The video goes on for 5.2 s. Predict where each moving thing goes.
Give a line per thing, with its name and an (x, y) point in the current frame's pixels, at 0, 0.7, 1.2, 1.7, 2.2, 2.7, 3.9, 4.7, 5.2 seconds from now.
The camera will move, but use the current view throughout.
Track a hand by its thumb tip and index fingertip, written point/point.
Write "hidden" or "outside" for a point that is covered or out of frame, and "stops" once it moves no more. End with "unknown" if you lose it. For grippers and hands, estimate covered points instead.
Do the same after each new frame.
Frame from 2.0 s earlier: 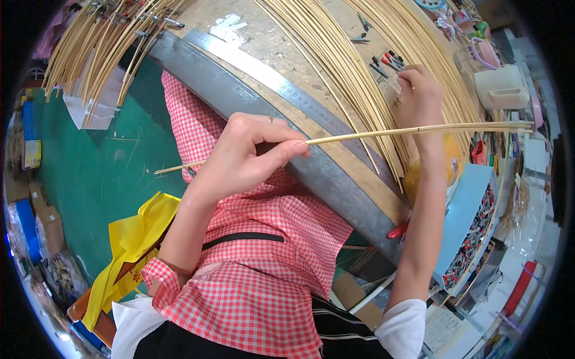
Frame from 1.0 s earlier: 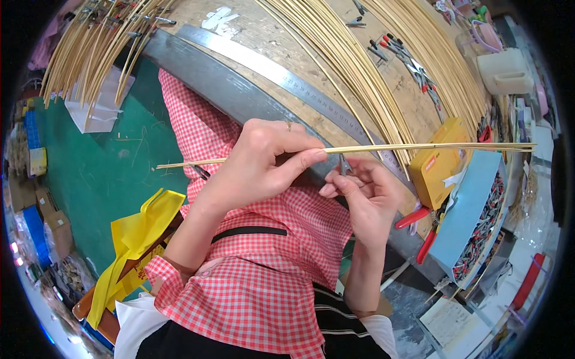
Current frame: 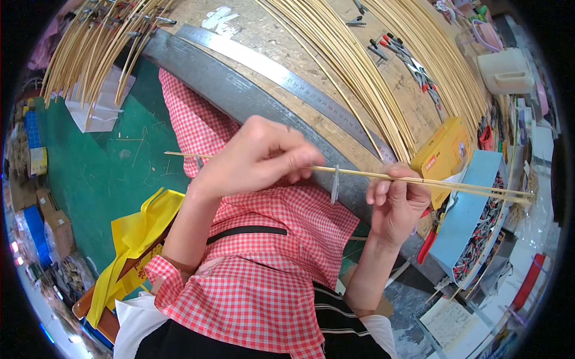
bundle of thin bamboo strips: (346, 171) (342, 180) (332, 168) (342, 191) (327, 150) (321, 141) (319, 144) (304, 175) (313, 116)
metal clip with dark tips: (199, 162) (187, 165) (178, 166) (181, 174) (169, 179) (164, 176) (156, 172) (158, 151) (196, 108)
metal clip with dark tips: (335, 185) hidden hidden hidden hidden hidden hidden (230, 163) (407, 176)
metal clip with dark tips: (376, 54) (376, 54) (376, 54) (376, 54) (376, 54) (373, 49) (343, 166) (343, 202) (474, 241)
left hand: (312, 157)/(315, 160) (328, 183)/(337, 171) (318, 172)/(323, 165) (335, 192)/(336, 191) (315, 151)/(312, 160) (307, 142)/(307, 148) (313, 147)/(314, 143) (329, 180)/(328, 174) (167, 75)/(173, 61)
right hand: (397, 179)/(391, 167) (312, 180)/(311, 168) (384, 173)/(384, 160) (369, 193)/(372, 186) (415, 92)/(415, 83) (381, 47)/(381, 41) (343, 181)/(341, 161) (390, 193)/(383, 177) (496, 217)/(494, 208)

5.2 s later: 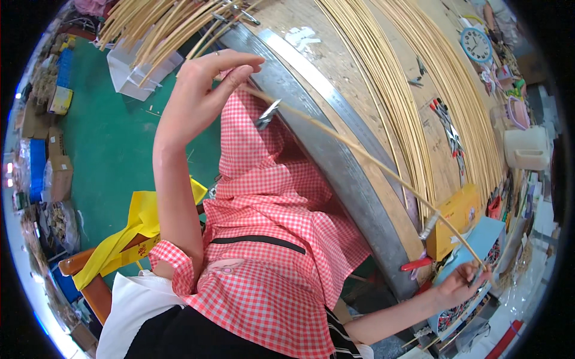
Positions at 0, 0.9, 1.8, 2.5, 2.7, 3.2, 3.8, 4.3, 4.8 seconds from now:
bundle of thin bamboo strips: (368, 157) outside hidden hidden hidden hidden hidden hidden hidden
bundle of thin bamboo strips: hidden hidden hidden (484, 138) (409, 92) (339, 89) (339, 91) (330, 90) (334, 103)
left hand: (254, 74)/(261, 64) outside (266, 63)/(288, 44) (327, 123)/(349, 108) (362, 146)/(373, 123) (349, 135)/(352, 130) (347, 130)/(347, 129) (339, 130)/(338, 129) (340, 133)/(339, 129)
right hand: (487, 276)/(487, 268) (476, 246)/(475, 232) (471, 159)/(472, 157) (473, 226)/(470, 222) (405, 235)/(404, 230) (359, 229)/(355, 226) (363, 223)/(354, 222) (361, 223)/(360, 222) (354, 226)/(355, 223)

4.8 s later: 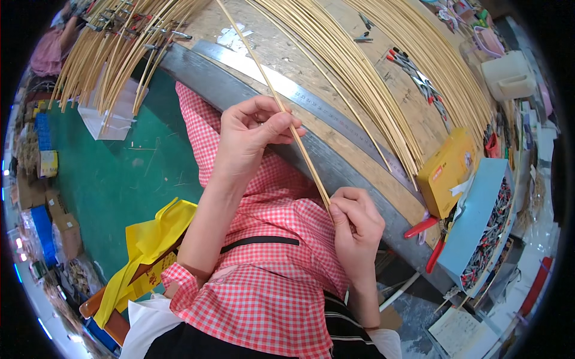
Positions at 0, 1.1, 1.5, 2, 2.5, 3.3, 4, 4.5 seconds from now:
bundle of thin bamboo strips: (271, 88) (280, 94) (278, 96) (264, 96) (259, 93) (270, 99) (324, 129) (460, 185)
single bamboo strip: (326, 76) hidden hidden (290, 120) (286, 114) (272, 101) hidden hidden
left hand: (285, 116)/(284, 112) (293, 117)/(291, 114) (292, 118)/(292, 114) (275, 108)/(276, 109) (270, 106)/(267, 104) (281, 117)/(279, 114) (318, 142)/(317, 123) (422, 185)/(430, 171)
right hand: (334, 206)/(334, 202) (442, 216)/(436, 222) (459, 237)/(455, 243) (392, 222)/(390, 228) (381, 220)/(379, 226) (363, 221)/(362, 214) (332, 193)/(334, 188) (537, 196)/(527, 152)

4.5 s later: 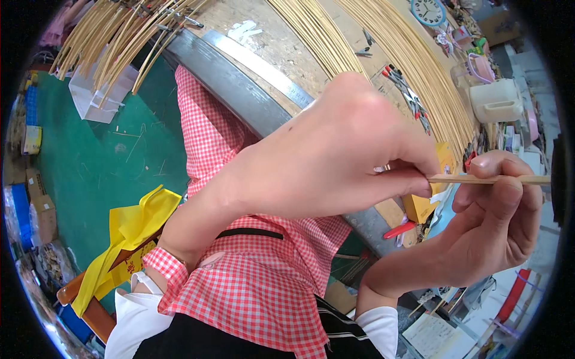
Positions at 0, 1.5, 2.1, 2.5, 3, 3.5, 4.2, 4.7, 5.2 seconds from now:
bundle of thin bamboo strips: (445, 179) (384, 72) (385, 82) (394, 101) (398, 116) (400, 135) (395, 164) (365, 173) (355, 168)
metal clip with red tips: hidden (393, 78) (358, 111) (337, 149) (366, 157) (369, 158) (351, 177) hidden hidden
left hand: (411, 180)/(419, 169) (298, 120)/(304, 118) (306, 126)/(313, 129) (315, 137)/(321, 138) (318, 147)/(324, 146) (326, 157)/(330, 156) (315, 167)/(318, 168) (325, 181)/(338, 161) (318, 171)/(322, 162)
right hand: (508, 184)/(499, 154) (401, 85)/(399, 75) (370, 114)/(369, 109) (348, 158)/(347, 142) (377, 160)/(369, 137) (369, 164)/(364, 147) (415, 168)/(413, 150) (291, 181)/(290, 171) (411, 180)/(411, 165)

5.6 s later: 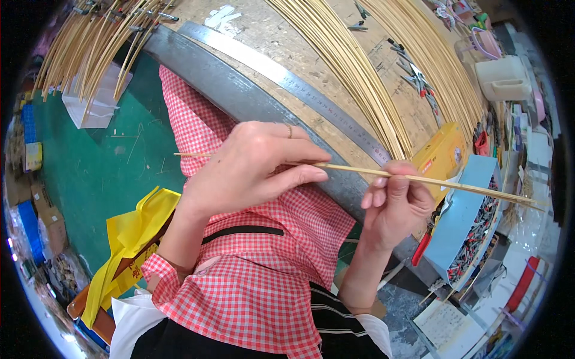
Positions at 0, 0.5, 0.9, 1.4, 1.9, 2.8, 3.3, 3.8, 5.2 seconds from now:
bundle of thin bamboo strips: (355, 169) (350, 147) (346, 122) (341, 127) (338, 141) (335, 174) (332, 165) (338, 183) (310, 126)
metal clip with red tips: hidden (188, 167) (181, 167) (185, 169) (189, 169) (180, 179) (176, 178) (177, 179) (156, 180)
metal clip with dark tips: hidden hidden (416, 77) (345, 148) (340, 151) hidden hidden hidden hidden
left hand: (316, 170)/(320, 159) (313, 147)/(314, 152) (298, 128)/(301, 133) (308, 132)/(310, 131) (316, 143)/(318, 140) (316, 166)/(329, 144) (317, 168)/(320, 160) (331, 181)/(334, 176) (295, 128)/(297, 134)
right hand: (393, 171)/(392, 166) (382, 143)/(379, 126) (422, 83)/(423, 80) (347, 160)/(343, 138) (342, 161)/(337, 139) (320, 171)/(315, 164) (369, 176)/(373, 163) (390, 186)/(383, 179) (411, 124)/(400, 108)

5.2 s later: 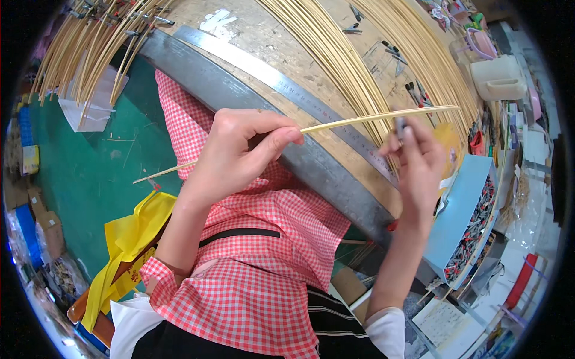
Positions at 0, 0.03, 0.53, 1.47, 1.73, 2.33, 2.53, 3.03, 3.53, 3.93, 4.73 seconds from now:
bundle of thin bamboo strips: (305, 130) (304, 131) (306, 134) (310, 149) (308, 171) (310, 118) (317, 119) hidden hidden hidden hidden
metal clip with red tips: (154, 185) (153, 187) (149, 186) (154, 182) (160, 177) (201, 109) (217, 113) hidden hidden hidden hidden
metal clip with dark tips: hidden hidden (206, 162) (215, 165) (278, 173) (420, 193) (429, 182) hidden hidden hidden hidden
metal clip with dark tips: (400, 127) (390, 132) (328, 157) (337, 160) (348, 187) (476, 229) (478, 220) hidden hidden hidden hidden
left hand: (290, 132)/(292, 138) (290, 132)/(292, 138) (296, 135)/(297, 135) (308, 151)/(308, 149) (313, 162)/(315, 160) (179, 84)/(184, 74) (177, 95)/(177, 84) unknown
right hand: (406, 127)/(394, 111) (396, 135)/(384, 117) (332, 168)/(325, 144) (347, 167)/(347, 145) (393, 175)/(383, 166) (485, 221)/(484, 216) (480, 213)/(479, 203) (469, 195)/(469, 181) (475, 147)/(470, 136) (440, 98)/(440, 97) (463, 115)/(462, 116)

